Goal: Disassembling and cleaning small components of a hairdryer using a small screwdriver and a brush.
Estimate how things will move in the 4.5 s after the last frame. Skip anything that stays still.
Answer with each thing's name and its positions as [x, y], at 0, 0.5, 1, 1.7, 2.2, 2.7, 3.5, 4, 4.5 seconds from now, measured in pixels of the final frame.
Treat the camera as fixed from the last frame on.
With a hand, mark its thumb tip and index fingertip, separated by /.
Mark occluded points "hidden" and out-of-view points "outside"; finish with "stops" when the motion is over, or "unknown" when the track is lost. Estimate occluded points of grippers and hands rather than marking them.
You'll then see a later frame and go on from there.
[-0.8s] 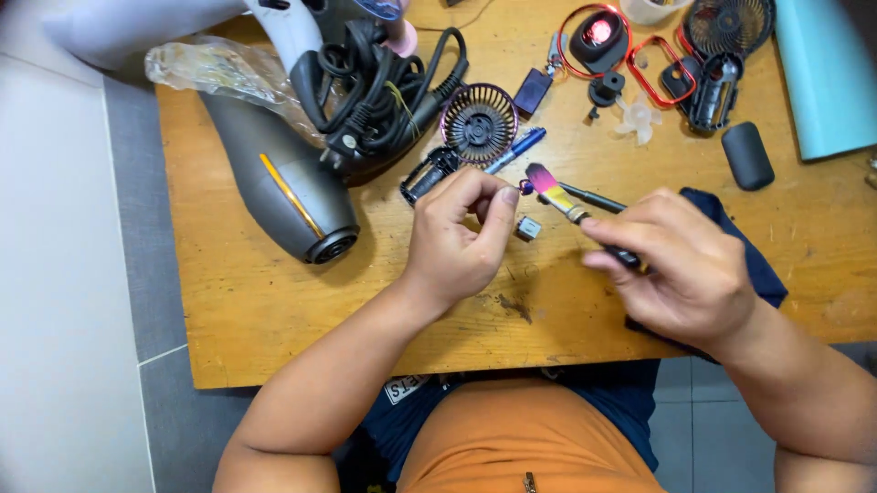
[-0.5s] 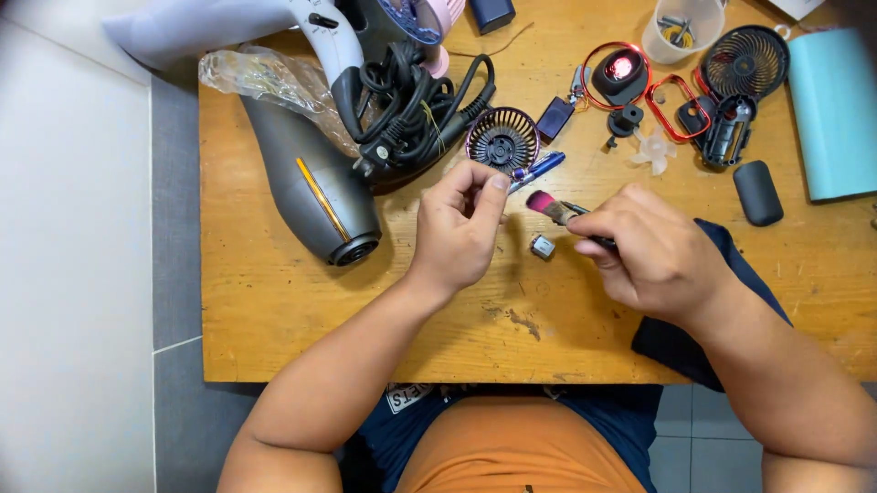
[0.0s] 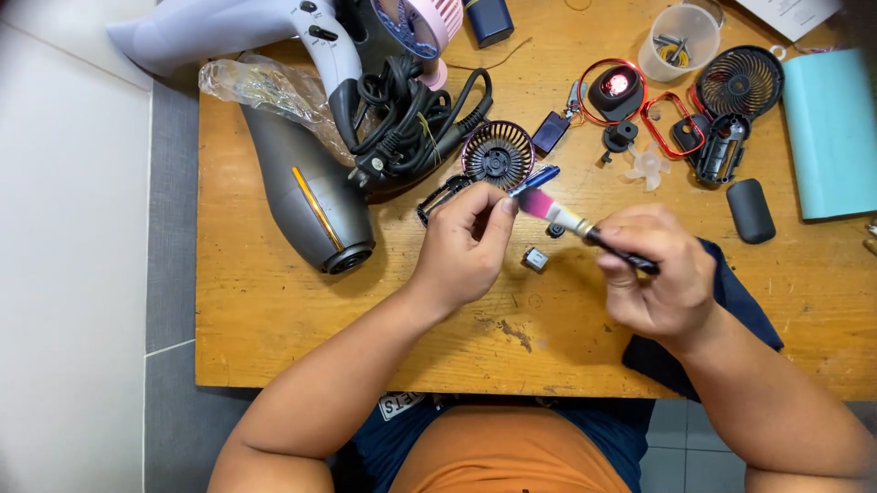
pink-bristled brush with black handle: [586, 231] [594, 218] [580, 231] [621, 211] [608, 230] [594, 240] [607, 227] [603, 226] [621, 217]
small purple motor rotor: [517, 194] [523, 197] [531, 203] [543, 211] [546, 219] hidden hidden hidden [536, 216]
left hand: [504, 201]/[514, 221] [503, 204]/[515, 221] [514, 214]/[519, 223] [524, 223]/[534, 219] [528, 226]/[537, 223] [522, 216]/[530, 216] [519, 214]/[528, 213] [522, 222]/[537, 207] [526, 229]/[533, 192]
right hand: [600, 252]/[601, 230] [597, 248]/[600, 229] [592, 254]/[599, 235] [625, 231]/[635, 216] [622, 233]/[626, 225] [614, 246]/[617, 236] [640, 232]/[642, 221] [619, 240]/[628, 224] [632, 239]/[641, 223]

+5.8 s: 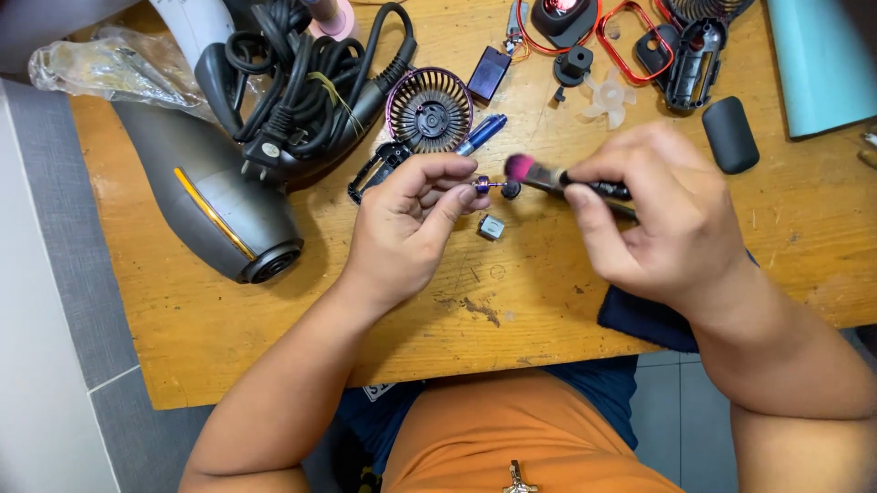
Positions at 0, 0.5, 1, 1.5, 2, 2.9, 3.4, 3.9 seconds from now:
pink-bristled brush with black handle: [566, 179] [565, 119] [571, 143] stops
small purple motor rotor: [482, 183] [502, 203] [551, 193] [552, 197] [546, 202] [533, 225] [515, 219] [513, 218]
small silver motor casing: [491, 227] [491, 227] [491, 227] [494, 204] [496, 199] [494, 216] [500, 219] [502, 219]
left hand: [469, 195]/[471, 170] [486, 209]/[479, 143] [490, 249]/[498, 195] [500, 222]/[497, 188] [490, 220]/[500, 181] [474, 220]/[499, 189] [480, 226]/[505, 195] [481, 227]/[508, 197]
right hand: [577, 185]/[583, 170] [539, 204]/[550, 141] [546, 208]/[547, 177] [542, 220]/[561, 187] [551, 223]/[551, 193] [544, 239]/[550, 221] [531, 239]/[529, 220] [518, 234]/[526, 216]

